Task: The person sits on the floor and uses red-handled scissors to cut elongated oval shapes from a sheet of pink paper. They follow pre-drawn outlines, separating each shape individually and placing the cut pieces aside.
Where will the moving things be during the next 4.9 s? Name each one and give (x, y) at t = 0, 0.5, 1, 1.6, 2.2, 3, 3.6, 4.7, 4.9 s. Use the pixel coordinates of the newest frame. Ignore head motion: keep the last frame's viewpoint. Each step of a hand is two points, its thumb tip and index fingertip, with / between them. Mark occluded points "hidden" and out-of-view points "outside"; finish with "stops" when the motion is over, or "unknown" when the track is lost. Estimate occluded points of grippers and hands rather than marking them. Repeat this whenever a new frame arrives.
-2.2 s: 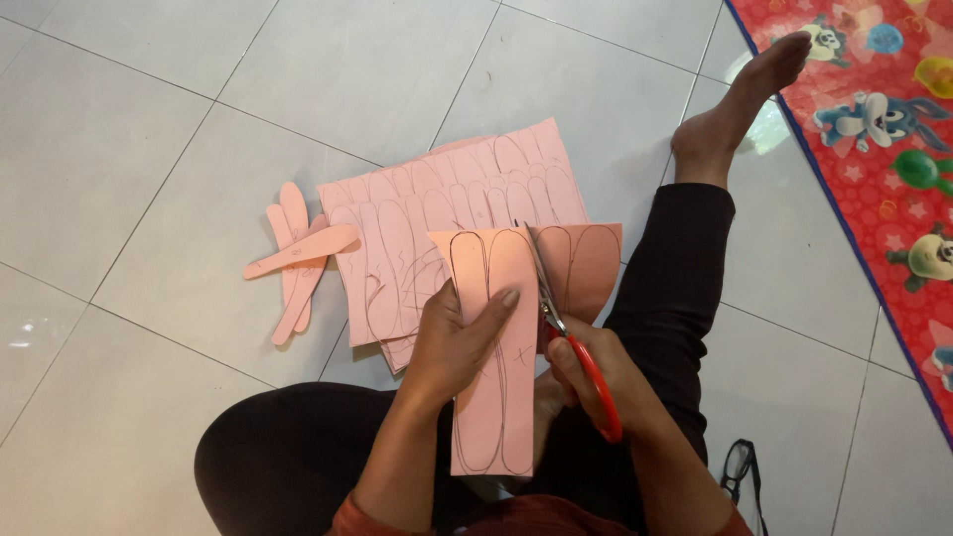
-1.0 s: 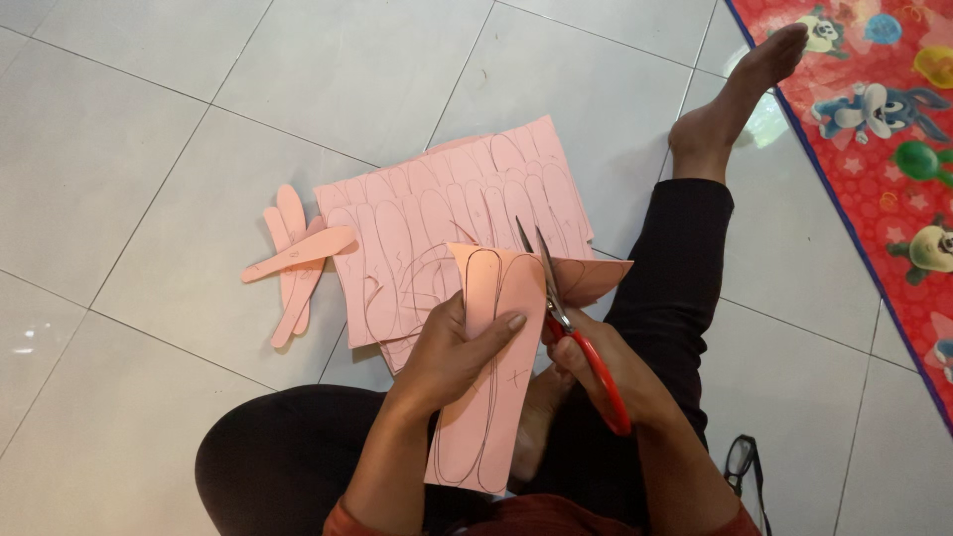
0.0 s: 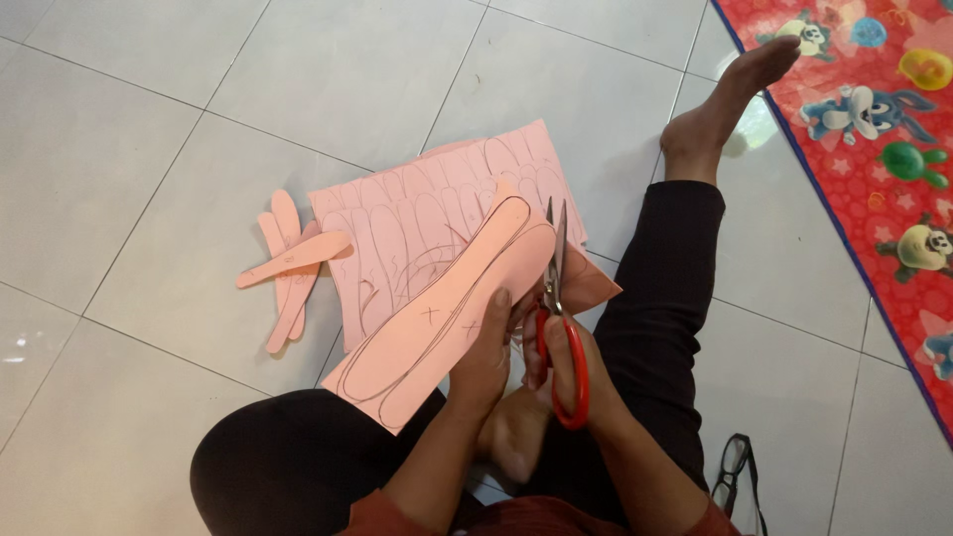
red-handled scissors: (557, 316) (568, 312) (566, 319) (551, 331) (554, 338) (561, 359) (547, 341) stops
pink paper oval cutout: (468, 328) (475, 340) (446, 324) (411, 317) (397, 299) (380, 278) (444, 198) (432, 199) (431, 200)
pink paper strip with oval outline: (432, 310) (437, 323) (413, 300) (389, 283) (387, 258) (388, 232) (478, 156) (464, 157) (464, 159)
pink paper sheet with drawn outlines: (588, 280) (594, 280) (583, 295) (542, 237) (542, 237) (542, 237) hidden hidden hidden
left hand: (500, 298)/(521, 291) (510, 304)/(535, 308) (483, 296)/(495, 281) (501, 285)/(504, 275) (489, 287)/(492, 274) (469, 300)/(470, 282) (494, 262)/(474, 227) (483, 264)/(462, 231) (480, 264)/(461, 229)
right hand: (556, 318)/(527, 341) (571, 315)/(523, 319) (571, 322)/(541, 342) (545, 338)/(524, 345) (547, 346)/(533, 360) (544, 372)/(570, 381) (535, 341)/(515, 344) (534, 352)/(539, 361) (535, 352)/(546, 362)

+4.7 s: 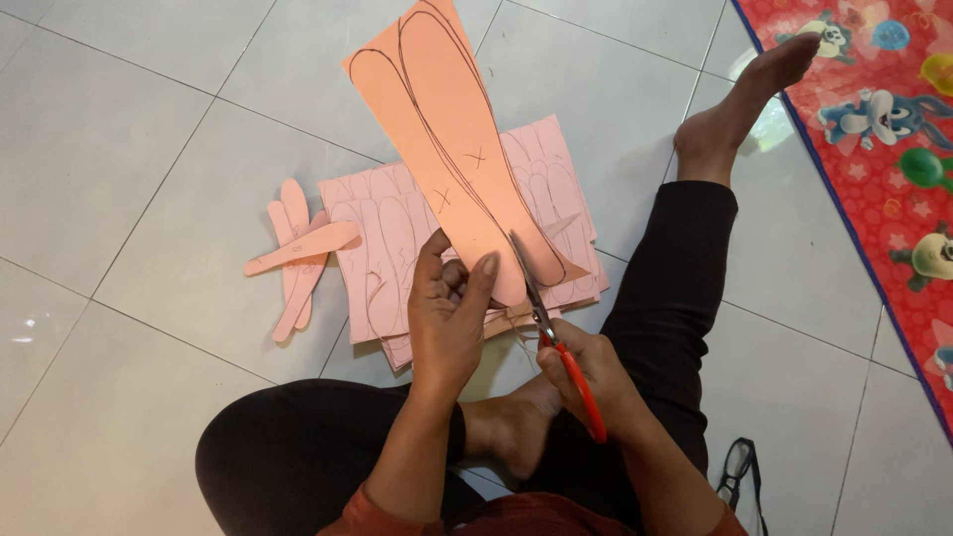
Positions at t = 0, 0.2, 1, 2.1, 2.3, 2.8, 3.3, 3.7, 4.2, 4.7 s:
pink paper oval cutout: (441, 194) (440, 194) (476, 196) (485, 221) (483, 218) (475, 226) (469, 233) (498, 248) (494, 250) (492, 252)
pink paper strip with oval outline: (475, 152) (474, 153) (521, 164) (529, 188) (526, 187) (515, 199) (507, 199) (542, 208) stops
left hand: (491, 260)/(470, 226) (487, 260)/(469, 224) (509, 281)/(478, 234) (503, 276)/(507, 264) (500, 272)/(500, 255) (484, 258)/(464, 219) (471, 263)/(455, 230) (502, 275)/(489, 237) stops
right hand: (538, 350)/(542, 358) (539, 350)/(549, 360) (548, 340)/(544, 362) (547, 342)/(550, 370) (547, 341)/(548, 366) (555, 350)/(543, 367) (558, 355)/(548, 384) (545, 342)/(543, 370) (537, 348)/(526, 363) (536, 355)/(532, 363)

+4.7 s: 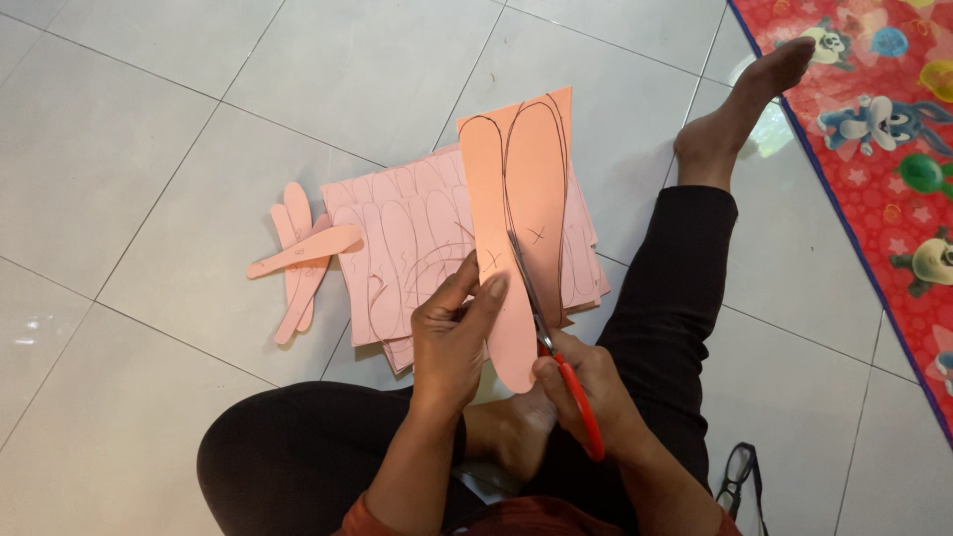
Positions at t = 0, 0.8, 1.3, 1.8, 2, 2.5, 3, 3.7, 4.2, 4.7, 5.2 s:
red-handled scissors: (552, 351) (553, 348) (550, 360) (559, 358) (560, 361) (564, 366) (577, 380) (572, 381) (574, 386) (569, 377) (573, 391)
pink paper oval cutout: (493, 256) (507, 286) (490, 289) (518, 307) (515, 305) (516, 298) (525, 309) (527, 315) (528, 314) (525, 341) (529, 343)
pink paper strip with oval outline: (538, 213) (541, 220) (526, 226) (552, 236) (549, 232) (547, 229) (546, 236) (552, 244) (553, 242) (544, 258) (551, 260)
left hand: (500, 283)/(493, 245) (504, 286)/(491, 242) (487, 282)/(471, 243) (513, 299)/(505, 262) (512, 297)/(503, 261) (500, 279)/(490, 254) (508, 280)/(487, 251) (512, 289)/(496, 260) (514, 286)/(498, 256) (504, 274)/(497, 269) (506, 276)/(501, 269)
right hand: (537, 359)/(533, 367) (542, 362)/(520, 344) (538, 384)/(520, 381) (535, 360)/(525, 340) (532, 359)/(523, 350) (529, 361)/(526, 353) (535, 358)/(523, 333) (533, 353)/(520, 334) (530, 354)/(519, 327) (525, 366)/(523, 349) (527, 361)/(517, 337)

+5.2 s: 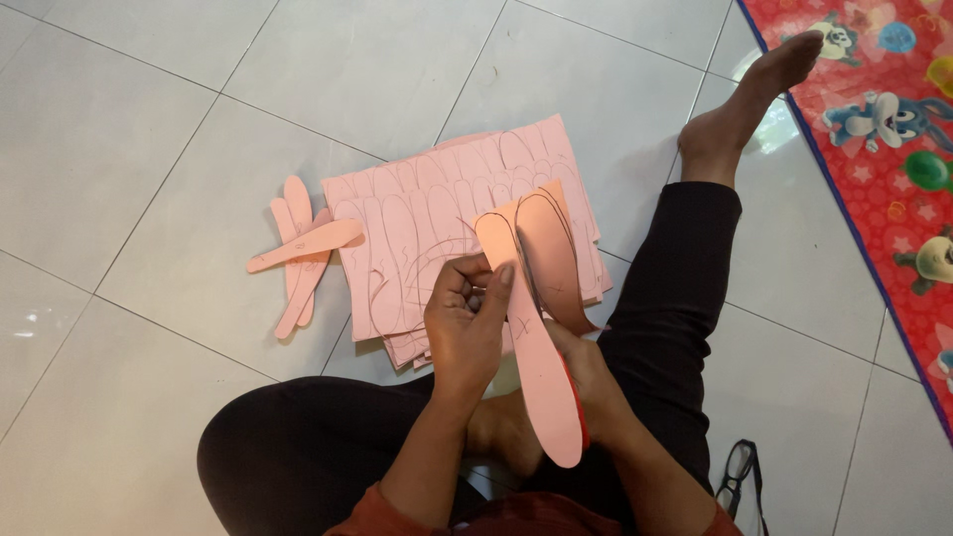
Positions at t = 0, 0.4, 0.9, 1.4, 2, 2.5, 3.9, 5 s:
red-handled scissors: (573, 387) (573, 366) (572, 370) (529, 285) (562, 349) (562, 343) (560, 338) (566, 348)
pink paper oval cutout: (530, 339) (533, 341) (530, 343) (529, 342) (535, 353) (544, 370) (517, 393) (459, 398)
pink paper strip with oval outline: (552, 256) (550, 258) (546, 256) (544, 255) (550, 254) (559, 256) (563, 274) (510, 248)
left hand: (508, 272)/(503, 265) (505, 272)/(498, 267) (505, 275)/(497, 274) (503, 271)/(499, 269) (504, 264)/(505, 282) (517, 275)/(517, 293) (523, 283)/(524, 293) (505, 292)/(519, 300)
right hand: (527, 357)/(518, 333) (535, 359)/(520, 342) (533, 369)/(526, 347) (528, 358)/(525, 340) (537, 348)/(540, 351) (535, 348)/(525, 332) (545, 350)/(538, 358) (553, 361)/(546, 367)

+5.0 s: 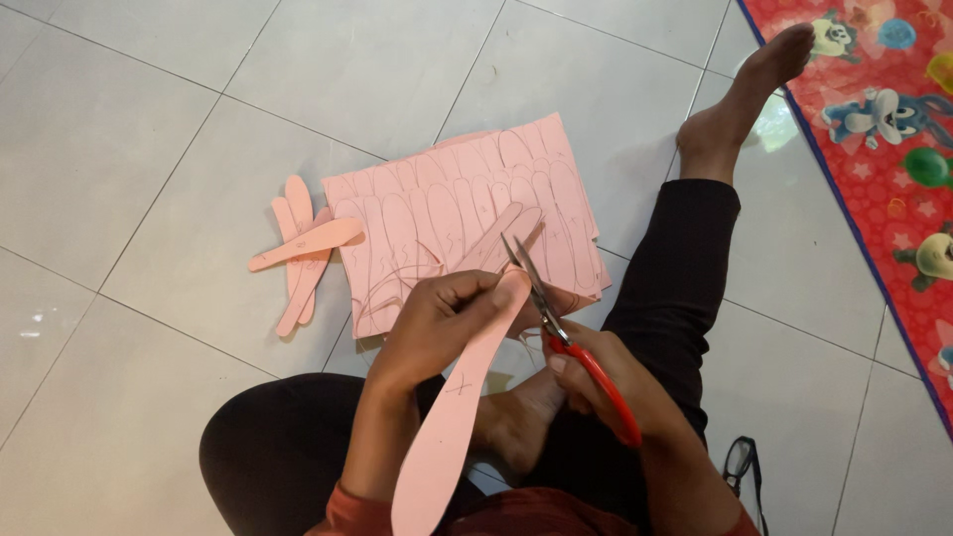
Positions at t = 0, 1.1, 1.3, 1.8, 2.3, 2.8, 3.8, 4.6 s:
red-handled scissors: (566, 345) (563, 323) (559, 325) (552, 330) (557, 331) (556, 343) (550, 339) (562, 328)
pink paper oval cutout: (459, 395) (428, 336) (414, 322) (397, 304) (394, 297) (377, 268) (394, 206) (418, 167)
pink paper strip with oval outline: (509, 246) (479, 205) (479, 204) (481, 207) (479, 205) (485, 222) (503, 221) (542, 274)
left hand: (505, 289)/(519, 298) (513, 278)/(518, 271) (506, 278)/(510, 285) (517, 273)/(521, 269) (519, 274)/(525, 272) (504, 286)/(508, 284) (504, 271)/(493, 267) (496, 255)/(490, 245)
right hand: (553, 358)/(546, 365) (561, 325)/(532, 340) (556, 326)/(531, 340) (541, 333)/(518, 328) (546, 335)/(533, 349) (549, 350)/(533, 353) (540, 343)/(537, 366) (548, 331)/(552, 353)

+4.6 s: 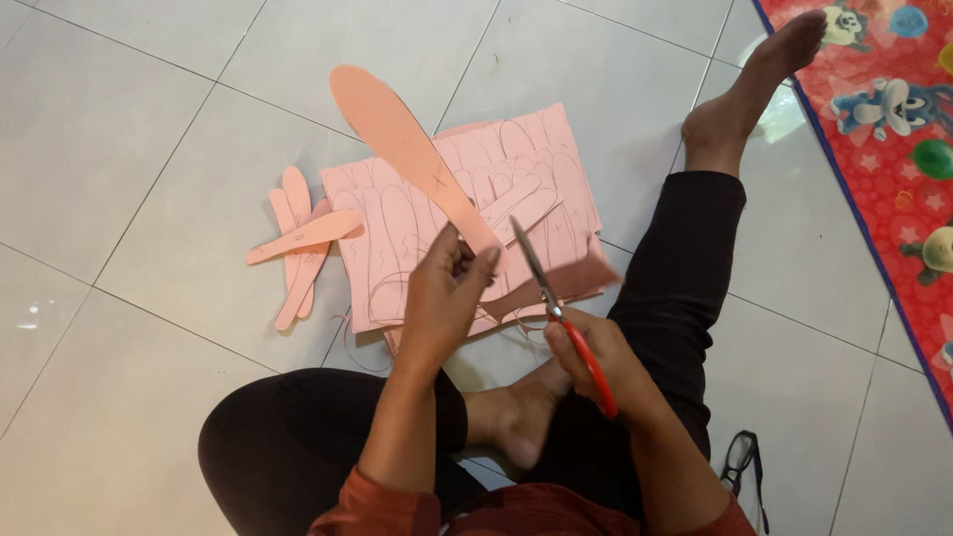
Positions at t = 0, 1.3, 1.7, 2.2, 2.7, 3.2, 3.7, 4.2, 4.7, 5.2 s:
red-handled scissors: (563, 322) (552, 311) (554, 332) (539, 349) (541, 350) (544, 351) (549, 349) (552, 346) (555, 339) (556, 339)
pink paper oval cutout: (420, 161) (371, 131) stops
pink paper strip with oval outline: (543, 268) (419, 173) (371, 178) (405, 181) (407, 177) (406, 178) (445, 185) (444, 184) (473, 194) (478, 197)
left hand: (498, 249)/(491, 238) (464, 238)/(457, 228) (438, 249)/(426, 228) (457, 259)/(445, 233) (458, 259)/(446, 232) (455, 259)/(444, 233) (487, 271)/(480, 256) (486, 269)/(480, 245) (507, 281)/(499, 254) (511, 282)/(502, 252)
right hand: (549, 324)/(553, 346) (542, 325)/(530, 327) (543, 352)/(528, 336) (529, 363)/(526, 364) (531, 361)/(542, 375) (528, 364)/(547, 375) (535, 354)/(544, 368) (538, 354)/(550, 368) (536, 352)/(535, 343) (537, 346)/(532, 337)

